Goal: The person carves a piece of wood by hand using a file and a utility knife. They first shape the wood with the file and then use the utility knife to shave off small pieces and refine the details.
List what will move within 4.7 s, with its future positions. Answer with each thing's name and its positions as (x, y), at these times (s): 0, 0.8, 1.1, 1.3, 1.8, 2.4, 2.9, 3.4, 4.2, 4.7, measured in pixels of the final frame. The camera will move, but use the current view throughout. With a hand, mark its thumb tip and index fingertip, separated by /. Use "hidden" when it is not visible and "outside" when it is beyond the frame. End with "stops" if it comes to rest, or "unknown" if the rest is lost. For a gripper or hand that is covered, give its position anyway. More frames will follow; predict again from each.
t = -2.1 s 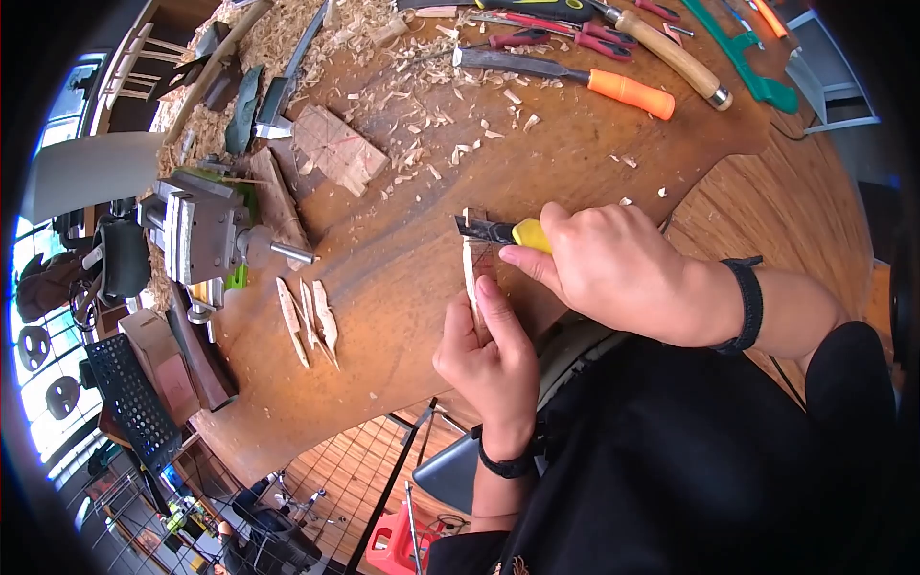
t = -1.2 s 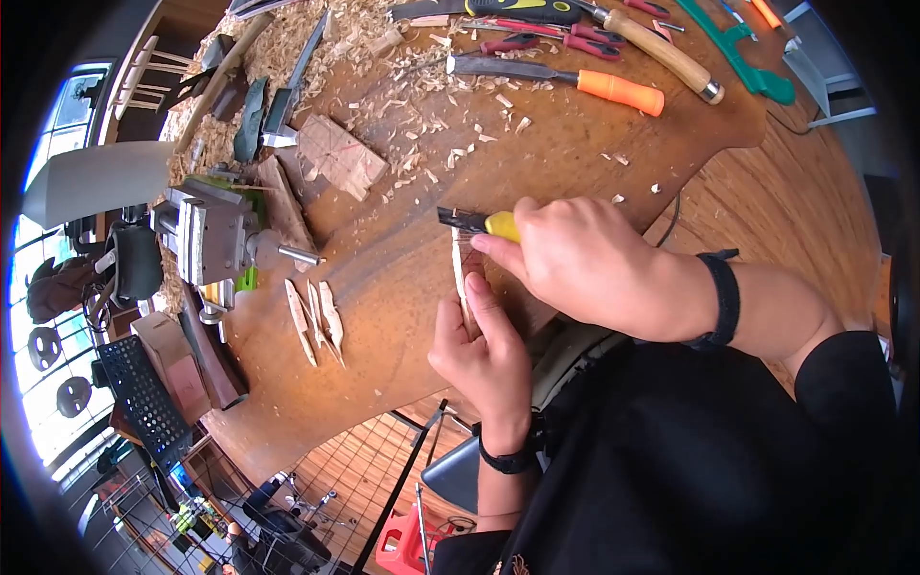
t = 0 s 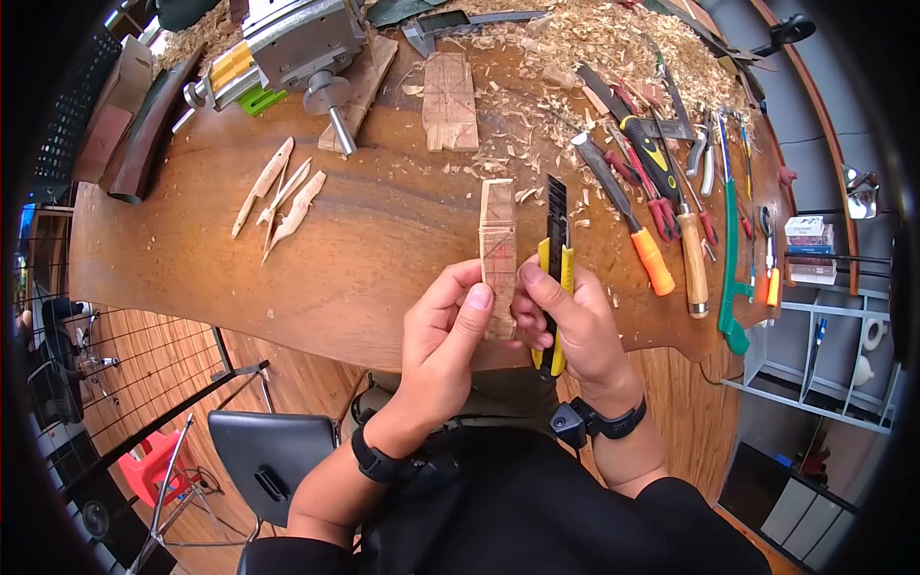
light wood piece with red pencil marks: (497, 256) (506, 261) (513, 261) (512, 262) (489, 275) (498, 273) (493, 292) (493, 270) (487, 281) (435, 256)
yellow and black utility knife: (555, 273) (556, 274) (556, 273) (557, 273) (561, 274) (537, 315) (546, 261) (523, 300) (544, 249) (568, 249)
left hand: (479, 287)/(505, 265) (492, 299)/(509, 269) (507, 312)/(509, 269) (513, 317)/(496, 271) (492, 306)/(472, 271) (499, 307)/(486, 280) (500, 318)/(491, 289) (497, 308)/(485, 291) (496, 305)/(487, 290) (395, 276)/(435, 251)
right hand: (529, 266)/(519, 286) (531, 268)/(520, 290) (533, 270)/(520, 295) (530, 273)/(521, 297) (534, 273)/(526, 295) (514, 329)/(550, 327) (527, 279)/(568, 287) (502, 314)/(548, 319) (524, 259)/(562, 272) (544, 246)/(566, 273)

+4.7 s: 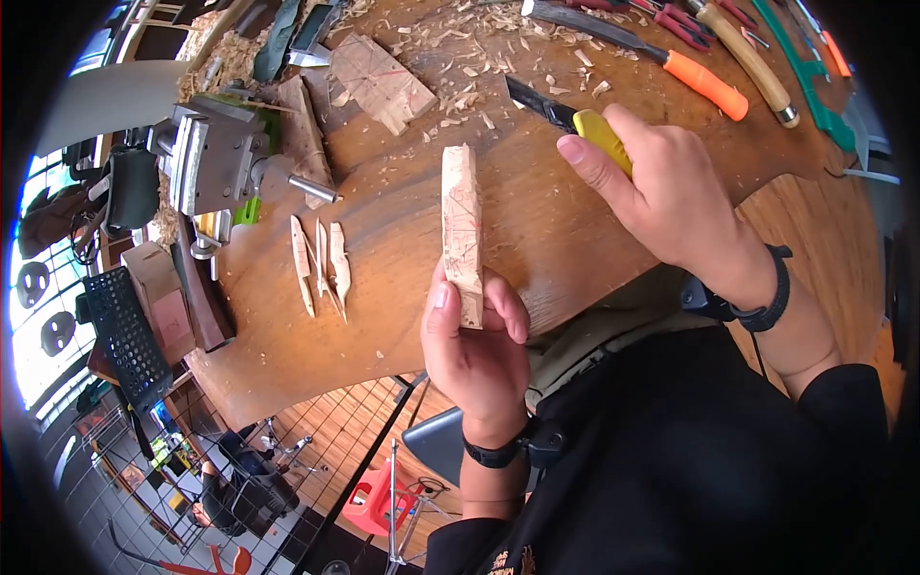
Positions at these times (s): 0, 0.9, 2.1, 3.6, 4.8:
light wood piece with red pencil marks: (461, 234) (498, 224) (470, 225) (526, 224) (536, 214)
yellow and black utility knife: (594, 134) (598, 135) (610, 149) (592, 219) (616, 216)
left hand: (431, 285)/(464, 225) (508, 265)/(483, 227) (480, 247)/(514, 226) (546, 246)/(506, 237) (549, 253)/(511, 221)
right hand: (560, 153)/(614, 158) (566, 151)/(625, 161) (573, 165)/(625, 174) (561, 261)/(611, 221) (588, 255)/(636, 221)

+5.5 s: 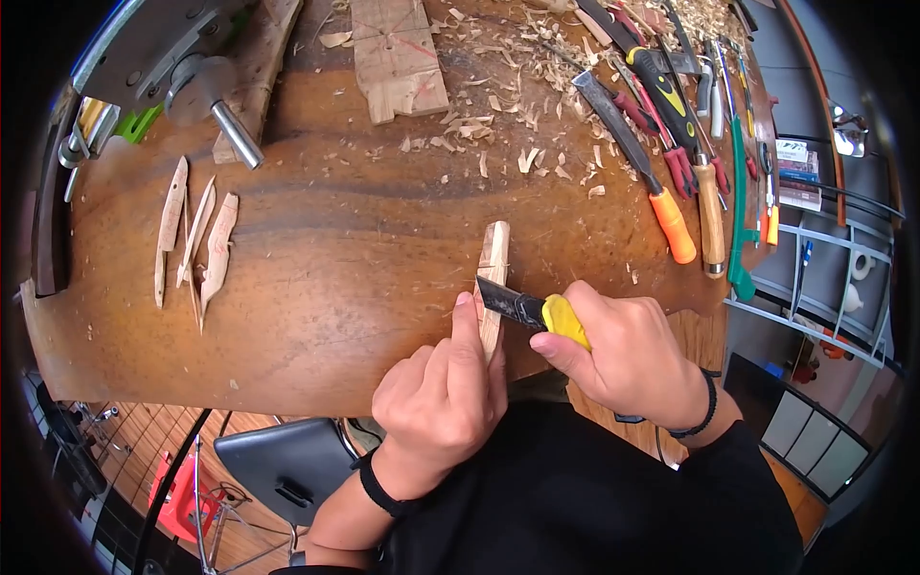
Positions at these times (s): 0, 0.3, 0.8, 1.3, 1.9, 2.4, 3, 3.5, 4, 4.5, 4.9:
light wood piece with red pencil marks: (490, 283) (493, 280) (490, 278) (486, 295) (484, 301) (483, 300) (479, 301) (486, 311) (480, 318) (466, 310) (473, 309)
yellow and black utility knife: (559, 318) (564, 320) (544, 306) (543, 267) (539, 299) (542, 294) (533, 277) (542, 235) (551, 322) (521, 305) (541, 313)
right hand: (524, 348)/(574, 322) (529, 351)/(583, 325) (513, 336)/(575, 316) (516, 297)/(574, 286) (515, 327)/(573, 311) (519, 323)/(573, 304) (511, 307)/(562, 293) (524, 259)/(572, 261) (533, 348)/(571, 334) (501, 333)/(551, 320) (519, 336)/(566, 327)

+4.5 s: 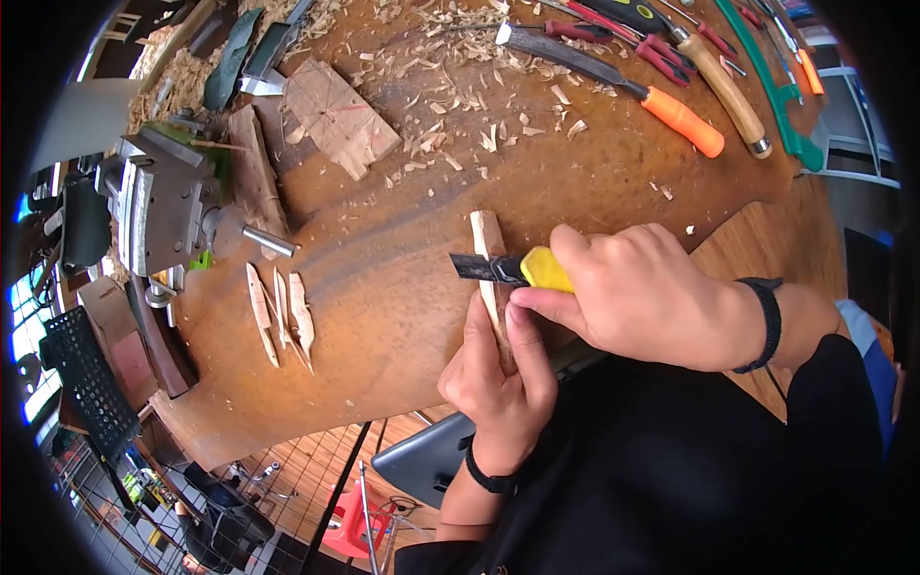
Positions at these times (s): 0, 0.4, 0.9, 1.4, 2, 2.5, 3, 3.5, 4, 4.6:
light wood piece with red pencil marks: (493, 290) (496, 289) (496, 286) (489, 251) (489, 260) (486, 272) (480, 274) (480, 277) (475, 277) (471, 275)
yellow and black utility knife: (542, 269) (563, 270) (566, 249) (600, 314) (568, 297) (535, 234) (538, 256) (542, 255) (535, 252) (525, 248)
left hand: (515, 303)/(486, 275) (510, 301)/(494, 279) (509, 301)/(499, 285) (509, 304)/(472, 279) (506, 310)/(467, 278) (488, 304)/(480, 272) (478, 301)/(474, 269) (472, 301)/(478, 272) (471, 301)/(473, 267) (466, 297)/(469, 266)
right hand: (526, 302)/(582, 271) (544, 299)/(599, 273) (547, 277)/(600, 252) (568, 494)/(591, 317) (547, 356)/(593, 309) (522, 267)/(577, 241) (523, 284)/(578, 264) (526, 283)/(580, 262) (520, 279)/(572, 260) (508, 275)/(562, 255)

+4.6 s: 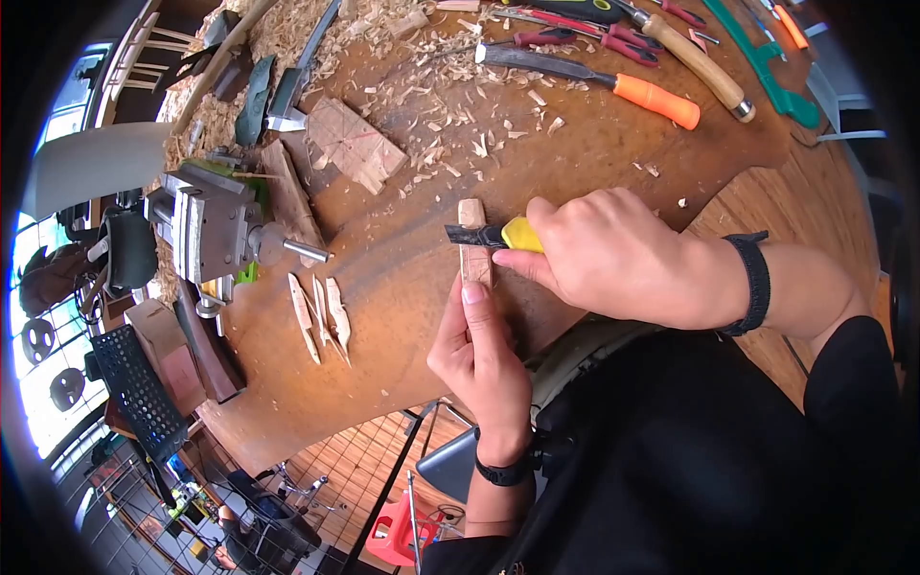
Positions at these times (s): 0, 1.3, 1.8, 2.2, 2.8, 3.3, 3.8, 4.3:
light wood piece with red pencil marks: (476, 264) (472, 267) (471, 267) (469, 269) (471, 263) (501, 267) (486, 272) (449, 212)
yellow and black utility knife: (519, 236) (519, 233) (538, 237) (515, 230) (509, 228) (528, 208) (557, 196) (554, 195)
left hand: (471, 283)/(476, 258) (469, 284)/(456, 257) (464, 291)/(450, 259) (464, 290)/(449, 259) (474, 286)/(454, 257) (497, 293)/(471, 261) (472, 302)/(471, 272) (480, 254)/(461, 208)
right hand: (506, 260)/(555, 239) (508, 257)/(551, 242) (526, 260)/(573, 247) (505, 254)/(544, 242) (490, 256)/(541, 233) (511, 236)/(562, 222) (531, 219)/(589, 226) (528, 212)/(536, 224)

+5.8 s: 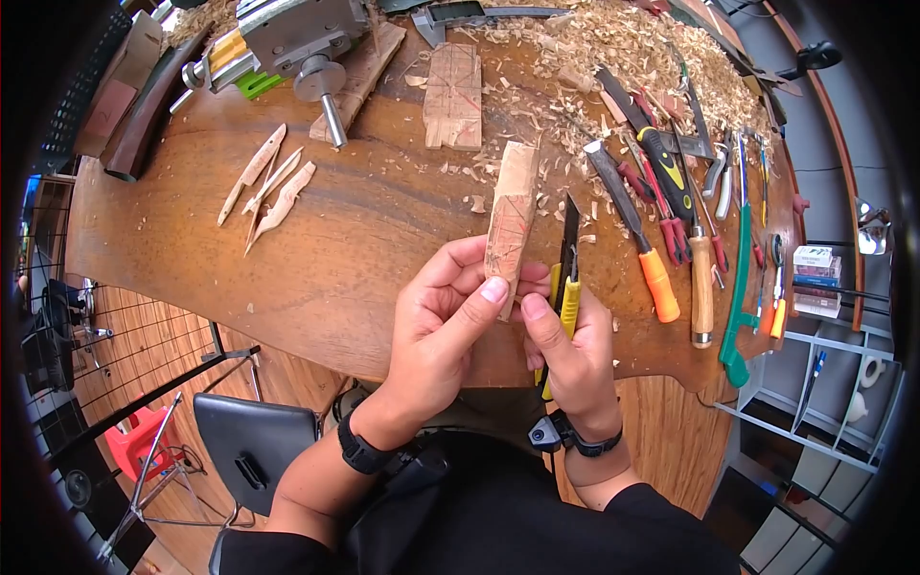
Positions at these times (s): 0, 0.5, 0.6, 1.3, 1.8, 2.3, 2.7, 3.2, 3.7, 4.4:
light wood piece with red pencil marks: (510, 226) (514, 227) (515, 227) (519, 233) (519, 235) (519, 236) (521, 238) (528, 238) (537, 245) (518, 248)
left hand: (496, 281)/(508, 235) (495, 281)/(507, 235) (493, 282)/(508, 236) (486, 275)/(507, 238) (480, 274)/(507, 239) (474, 272)/(507, 239) (486, 282)/(508, 242) (507, 295)/(509, 240) (520, 310)/(514, 242) (523, 311)/(513, 247)
right hand: (525, 301)/(513, 280) (525, 302)/(512, 278) (525, 303)/(512, 280) (526, 303)/(511, 283) (526, 304)/(512, 287) (525, 302)/(512, 289) (525, 305)/(513, 289) (522, 305)/(517, 298) (520, 306)/(521, 304) (518, 310)/(524, 310)

